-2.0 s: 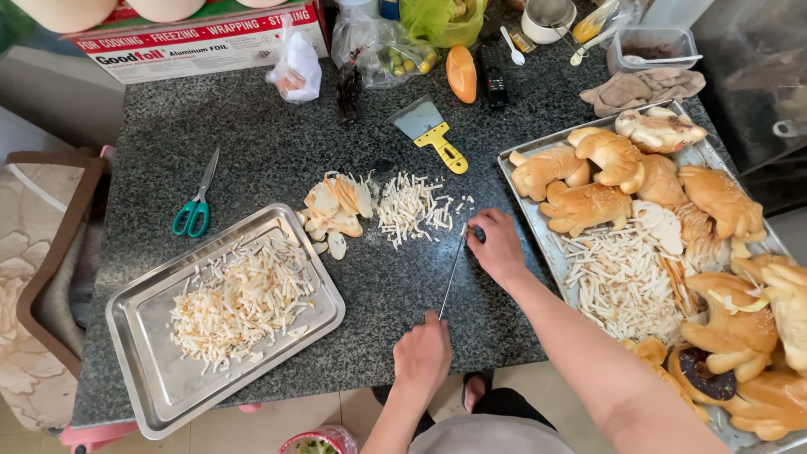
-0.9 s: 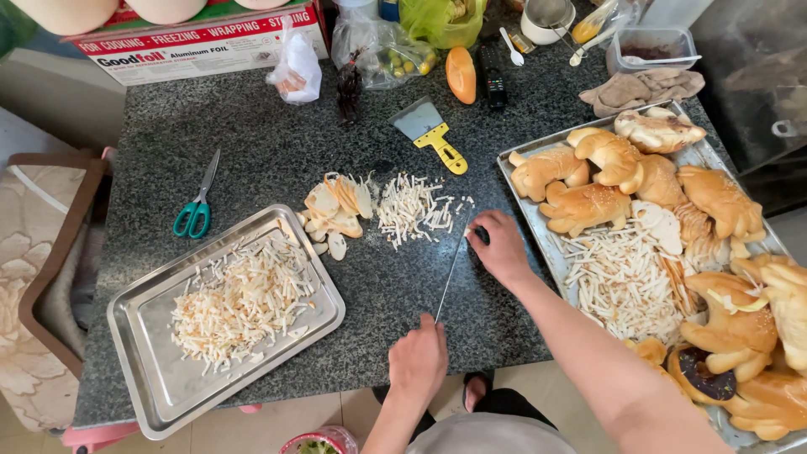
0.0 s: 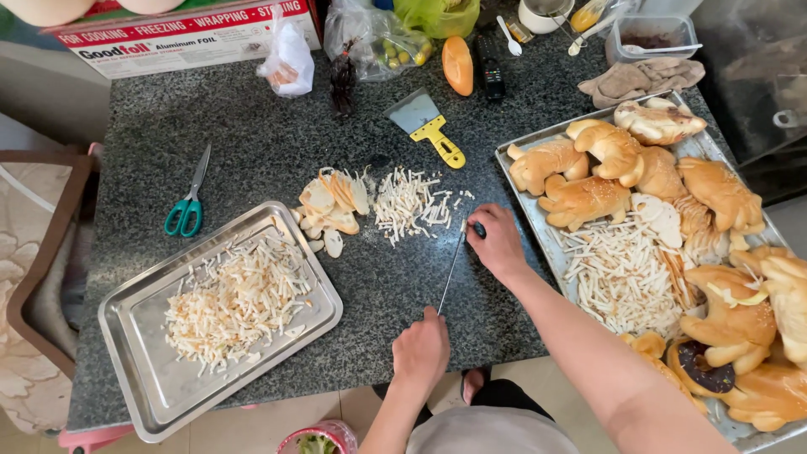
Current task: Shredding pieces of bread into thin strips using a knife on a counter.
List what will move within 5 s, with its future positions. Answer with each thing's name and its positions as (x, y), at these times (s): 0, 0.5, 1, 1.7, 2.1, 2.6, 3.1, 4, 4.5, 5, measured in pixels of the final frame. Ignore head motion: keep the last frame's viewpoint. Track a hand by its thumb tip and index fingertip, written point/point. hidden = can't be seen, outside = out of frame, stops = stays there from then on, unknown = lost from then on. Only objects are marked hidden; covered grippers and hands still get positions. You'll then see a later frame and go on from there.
long thin kitchen knife: (449, 277) (444, 285) (452, 277) (438, 301) (450, 284) (453, 272) (441, 289) (393, 293) (278, 325) (297, 294)
small stack of thin bread slices: (361, 193) (361, 193) (361, 193) (361, 193) (361, 193) (361, 193) (361, 193) (361, 193) (358, 188) (411, 170)
left hand: (439, 322)/(431, 328) (433, 328)/(423, 332) (443, 320)/(432, 325) (426, 351)/(415, 353) (439, 328)/(430, 336) (443, 317)/(433, 318) (431, 332)/(422, 335) (382, 340)/(374, 342) (285, 356)/(283, 354) (298, 340)/(298, 344)
right hand: (470, 230)/(471, 225) (469, 230)/(472, 226) (471, 229)/(472, 226) (472, 229)/(471, 229) (473, 230)/(473, 228) (473, 229)/(473, 227) (471, 229)/(473, 228) (494, 229)/(491, 222) (354, 209)/(358, 178) (427, 182)/(428, 163)

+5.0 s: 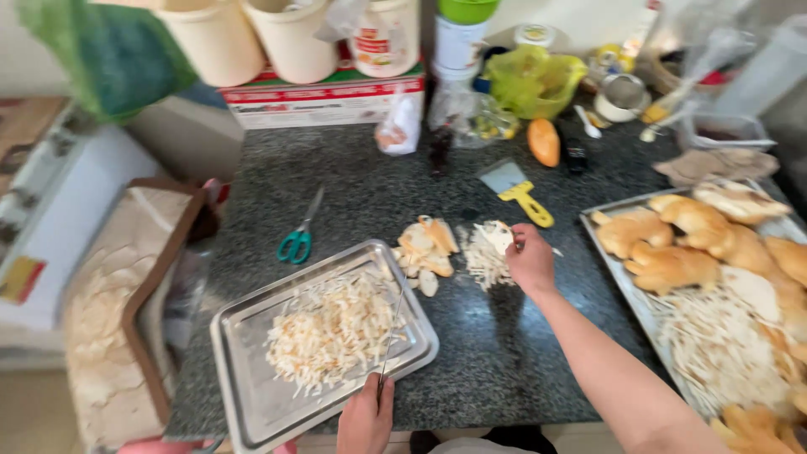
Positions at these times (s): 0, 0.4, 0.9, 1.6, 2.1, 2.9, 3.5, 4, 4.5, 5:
long thin kitchen knife: (390, 338) (490, 343) (537, 337) (549, 321) (536, 345) (550, 332) (544, 339) (531, 353) (555, 336) (550, 336)
small stack of thin bread slices: (497, 236) (565, 294) (557, 293) (559, 294) (561, 296) stops
left hand: (389, 384)/(386, 389) (481, 380)/(472, 378) (530, 379)/(516, 378) (540, 365)/(527, 370) (526, 393)/(512, 388) (542, 378)/(529, 382) (536, 381)/(522, 385) (523, 401)/(512, 405) (548, 380)/(535, 385) (542, 381)/(530, 383)
right hand: (514, 248)/(515, 231) (587, 309)/(586, 289) (561, 304)/(565, 286) (561, 300)/(561, 286) (561, 300)/(563, 288) (564, 301)/(564, 288) stops

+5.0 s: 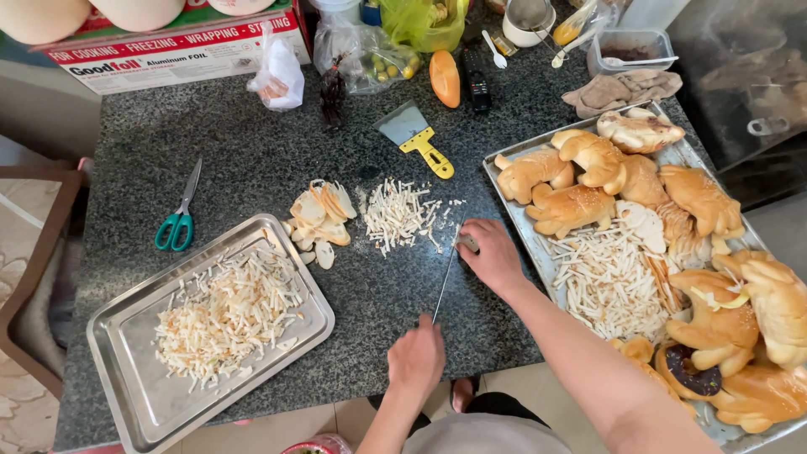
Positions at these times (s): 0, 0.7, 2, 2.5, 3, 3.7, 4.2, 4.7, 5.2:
long thin kitchen knife: (444, 284) (427, 306) (445, 283) (432, 289) (450, 282) (442, 306) (434, 313) (447, 287) (446, 290)
left hand: (435, 329)/(425, 332) (419, 354)/(409, 360) (434, 330)/(424, 334) (422, 337)/(409, 332) (438, 328)/(429, 333) (429, 357)/(419, 356) (422, 364)/(412, 367) (437, 333)/(427, 337) (434, 337)/(423, 340)

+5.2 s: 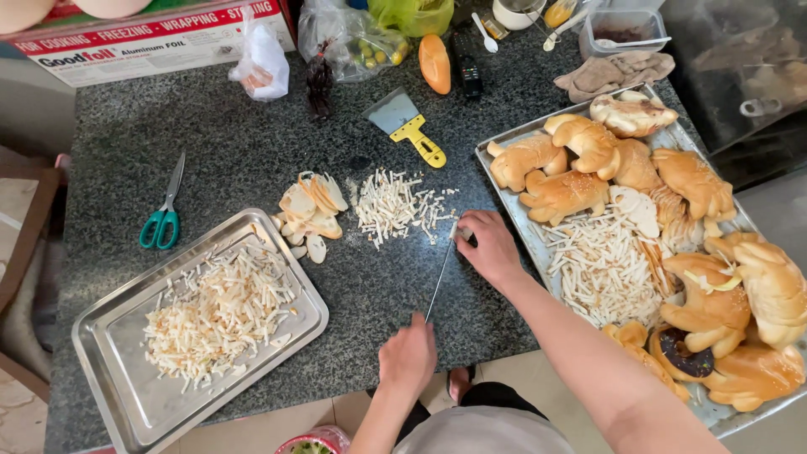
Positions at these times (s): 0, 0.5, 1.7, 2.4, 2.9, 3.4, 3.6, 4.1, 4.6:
long thin kitchen knife: (439, 281) (435, 294) (428, 307) (440, 273) (443, 269) (437, 289) (438, 286) (427, 285) (437, 279)
left hand: (427, 328)/(417, 332) (422, 342)/(412, 341) (417, 357)/(406, 350) (430, 319)/(418, 322) (435, 313)/(423, 316) (425, 337)/(415, 340) (428, 334)/(418, 340) (417, 332)/(406, 335) (427, 326)/(417, 330)

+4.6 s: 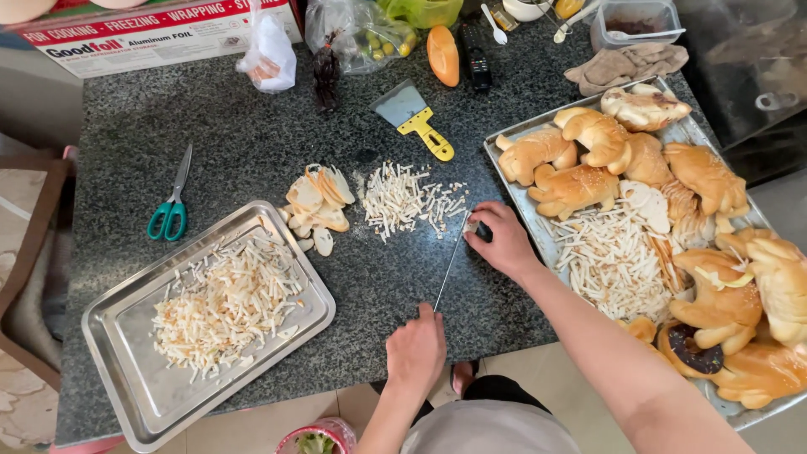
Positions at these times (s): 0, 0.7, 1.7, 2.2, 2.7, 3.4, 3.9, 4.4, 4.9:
long thin kitchen knife: (446, 271) (454, 264) (430, 278) (449, 274) (455, 262) (433, 291) (448, 275) (451, 264) (450, 271)
left hand: (435, 318)/(425, 322) (441, 310)/(430, 315) (421, 326)/(408, 330) (437, 320)/(425, 324) (441, 303)/(432, 299) (418, 340)/(407, 344) (436, 320)/(425, 323) (438, 308)/(428, 314) (438, 318)/(428, 321)

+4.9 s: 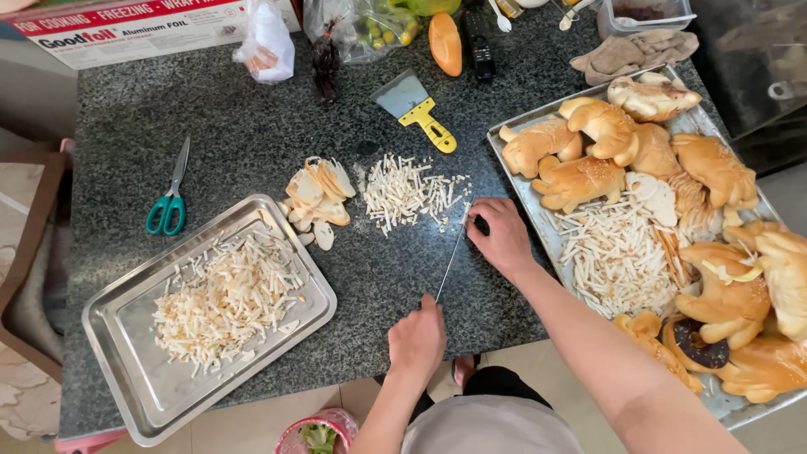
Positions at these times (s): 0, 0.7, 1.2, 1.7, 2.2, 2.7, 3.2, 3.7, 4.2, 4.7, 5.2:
long thin kitchen knife: (449, 265) (449, 269) (453, 259) (450, 269) (444, 274) (451, 270) (450, 271) (442, 280) (454, 276) (454, 275) (451, 281)
left hand: (436, 312)/(427, 315) (436, 315)/(425, 321) (441, 305)/(430, 304) (435, 319)/(427, 322) (430, 322)/(419, 327) (439, 318)/(429, 323) (437, 322)/(426, 327) (428, 330)/(417, 334) (441, 323)/(431, 327) (443, 321)/(433, 327) (438, 330)/(428, 332)

